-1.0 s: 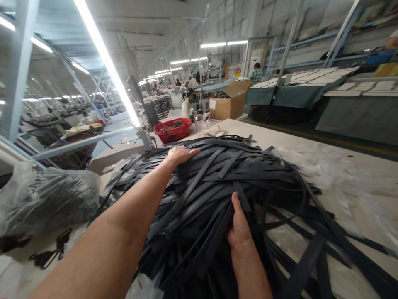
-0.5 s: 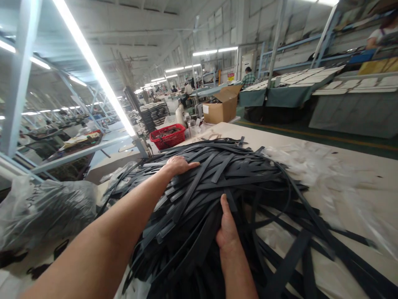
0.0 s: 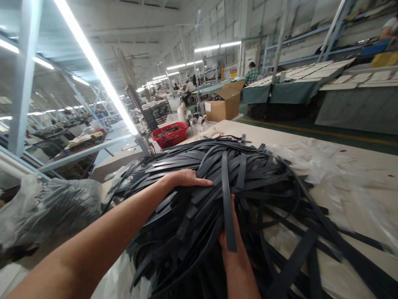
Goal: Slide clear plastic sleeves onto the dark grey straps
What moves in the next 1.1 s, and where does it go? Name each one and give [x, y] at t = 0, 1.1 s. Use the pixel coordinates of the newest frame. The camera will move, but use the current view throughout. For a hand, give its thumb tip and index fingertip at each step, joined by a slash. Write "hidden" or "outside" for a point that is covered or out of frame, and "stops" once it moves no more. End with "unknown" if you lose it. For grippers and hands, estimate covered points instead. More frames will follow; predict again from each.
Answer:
bundle of dark grey straps: [199, 203] [180, 211]
left hand: [214, 183]/[199, 183] [186, 204]/[185, 197]
right hand: [227, 194]/[214, 190] [197, 210]/[200, 202]

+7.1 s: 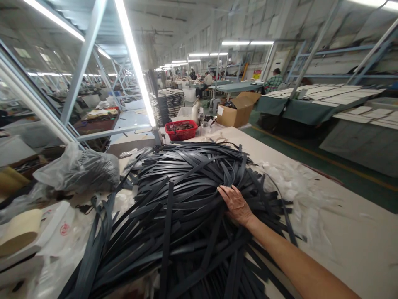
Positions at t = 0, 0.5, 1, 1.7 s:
bundle of dark grey straps: [177, 216] [182, 219] [163, 216] outside
right hand: [225, 210]/[218, 190] [228, 203]/[224, 204] [226, 180]/[219, 179] [36, 255]/[40, 253]

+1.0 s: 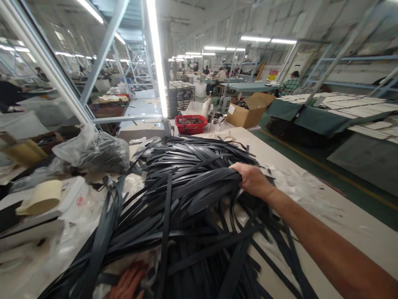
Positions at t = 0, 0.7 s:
bundle of dark grey straps: [174, 199] [61, 247]
right hand: [236, 174]/[230, 173] [76, 211]/[77, 211]

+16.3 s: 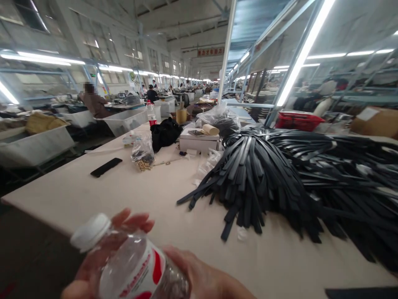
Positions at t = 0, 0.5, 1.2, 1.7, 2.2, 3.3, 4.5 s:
clear plastic water bottle with red and white label: [134, 270] [161, 242] [183, 218] [200, 223] [201, 227] [203, 228] [205, 229]
white bottle cap: [91, 232] hidden hidden hidden hidden [139, 211] [138, 211]

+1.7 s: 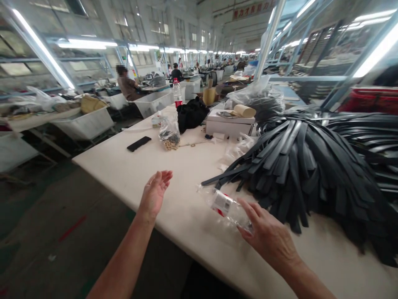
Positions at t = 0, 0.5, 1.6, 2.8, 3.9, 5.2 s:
clear plastic water bottle with red and white label: [226, 208] [227, 212] [230, 213] [232, 214] [193, 218] [175, 245]
white bottle cap: hidden hidden [169, 185] [168, 185] [167, 193] [147, 198]
left hand: [160, 171]/[166, 172] [171, 180]/[177, 181] [174, 179]/[179, 179] [173, 178]/[179, 178] [164, 181]/[175, 179] [134, 208]/[160, 213]
right hand: [245, 223]/[239, 200] [249, 226]/[240, 203] [254, 229]/[243, 205] [259, 229]/[247, 206] [211, 240]/[209, 211] unknown

